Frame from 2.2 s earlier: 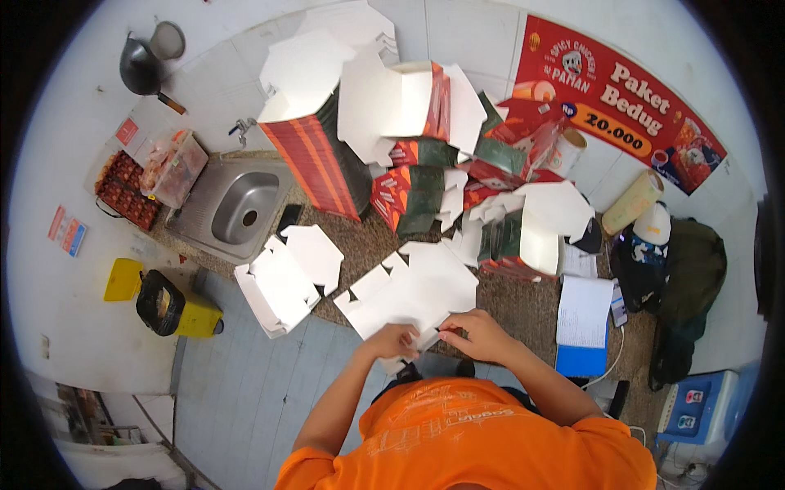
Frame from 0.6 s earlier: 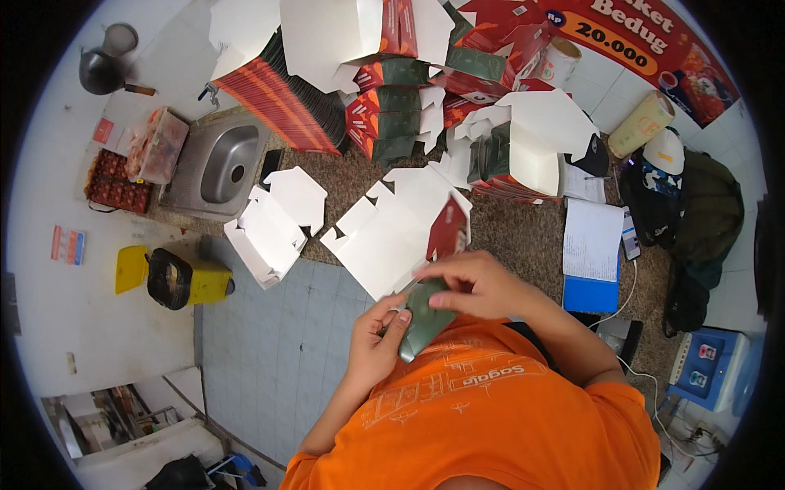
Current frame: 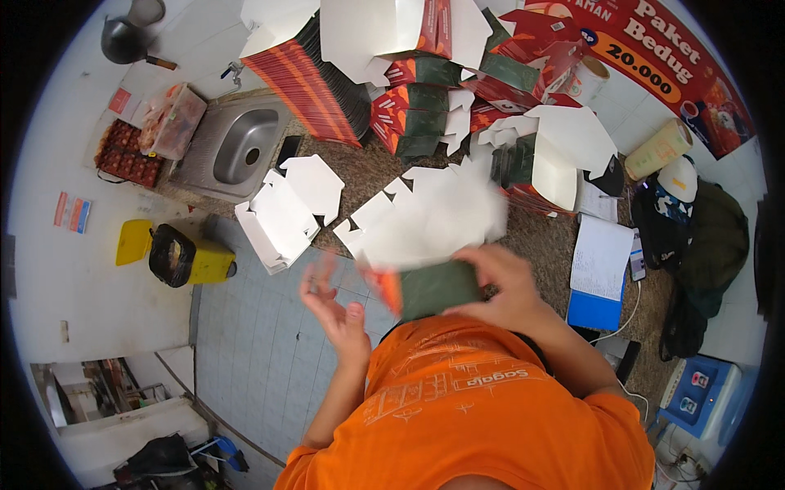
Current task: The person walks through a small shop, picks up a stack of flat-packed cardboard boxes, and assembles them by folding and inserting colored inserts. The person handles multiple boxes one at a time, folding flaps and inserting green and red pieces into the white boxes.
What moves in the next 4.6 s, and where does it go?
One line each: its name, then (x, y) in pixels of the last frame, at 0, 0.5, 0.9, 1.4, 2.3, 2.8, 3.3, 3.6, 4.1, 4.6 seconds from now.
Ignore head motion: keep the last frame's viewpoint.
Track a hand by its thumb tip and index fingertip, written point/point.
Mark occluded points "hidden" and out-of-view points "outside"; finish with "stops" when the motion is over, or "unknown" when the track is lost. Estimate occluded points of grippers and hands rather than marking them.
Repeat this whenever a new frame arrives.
red and green cardboard food box: (432, 272) (380, 231) (357, 239) (369, 244) (413, 280) (400, 295) (389, 271) (400, 263) (406, 254) (415, 256)
left hand: (373, 289)/(331, 260) (342, 256)/(352, 239) (348, 262)/(360, 249) (389, 269)/(395, 272) (404, 284)/(367, 243) (385, 293)/(379, 279) (385, 288)/(381, 280) (379, 294)/(375, 286) (372, 283)/(358, 269) (429, 290)/(411, 255)
right hand: (454, 304)/(456, 256) (405, 305)/(414, 288) (394, 311)/(400, 285) (401, 284)/(407, 256) (423, 275)/(424, 250) (415, 282)/(416, 265) (413, 290)/(401, 278) (423, 282)/(423, 259) (446, 274)/(447, 220) (435, 287)/(420, 271)

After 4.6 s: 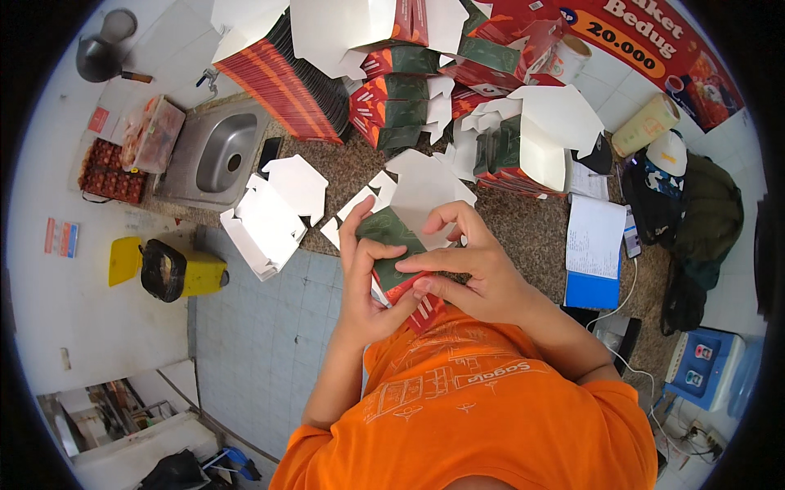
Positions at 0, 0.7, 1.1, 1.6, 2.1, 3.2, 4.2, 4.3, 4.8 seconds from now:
red and green cardboard food box: (402, 251) (412, 254) (413, 256) (413, 256) (414, 252) (428, 152) (519, 8) stops
red and green cardboard food box: (374, 202) (374, 202) (374, 202) (374, 202) (374, 202) (374, 202) (406, 220) (386, 204) (381, 233)
left hand: (421, 284)/(398, 250) (426, 295)/(406, 235) (429, 289)/(404, 228) (430, 285)/(404, 223) (425, 280)/(399, 208) (393, 274)/(316, 206) (406, 224)/(408, 221) (399, 225)/(405, 218) (397, 246)/(408, 242)
right hand: (426, 282)/(409, 266) (423, 303)/(416, 285) (431, 297)/(427, 282) (436, 295)/(429, 278) (443, 286)/(435, 265) (417, 207)/(411, 194) (423, 285)/(416, 256) (411, 293)/(401, 258) (419, 272)/(413, 242)

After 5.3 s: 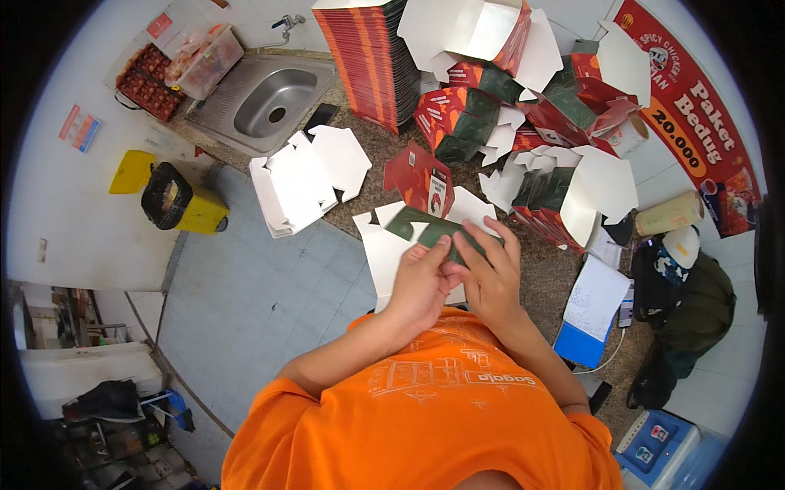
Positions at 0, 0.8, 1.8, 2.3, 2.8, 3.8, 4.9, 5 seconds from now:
red and green cardboard food box: (427, 227) (352, 217) (416, 296) (409, 251) (330, 211) (295, 197) (344, 247) (345, 247)
left hand: (442, 238)/(453, 246) (359, 219)/(374, 216) (390, 300)/(382, 269) (353, 283)/(338, 246) (297, 216)/(305, 204) (284, 238)/(289, 229) (333, 249)/(332, 230) (335, 248)/(333, 232)
right hand: (455, 271)/(457, 242) (373, 264)/(373, 221) (421, 301)/(425, 272) (474, 263)/(468, 235) (351, 258)/(361, 249) (287, 230)/(286, 186) (363, 225)/(365, 222) (363, 229)/(364, 222)

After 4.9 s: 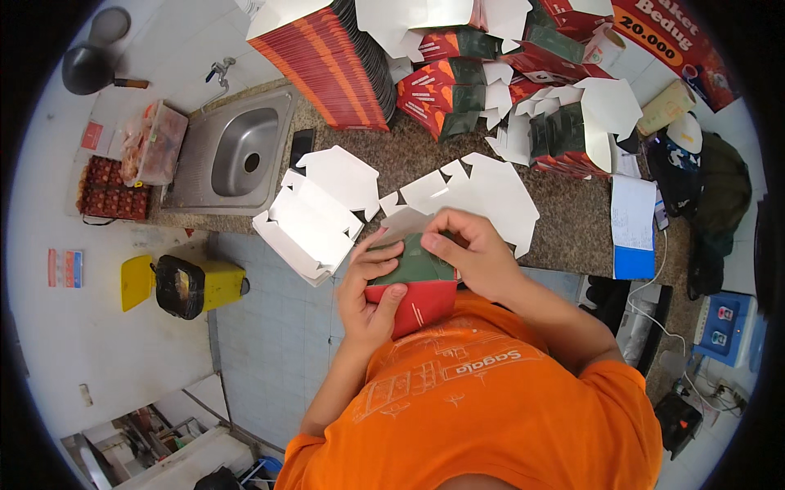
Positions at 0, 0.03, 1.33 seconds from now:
red and green cardboard food box: (411, 276) (412, 275) (289, 228)
left hand: (409, 288)/(395, 266) (409, 285)/(396, 267) (262, 374)/(263, 374)
right hand: (425, 248)/(423, 243) (427, 252)/(423, 244) (309, 276)/(298, 260)

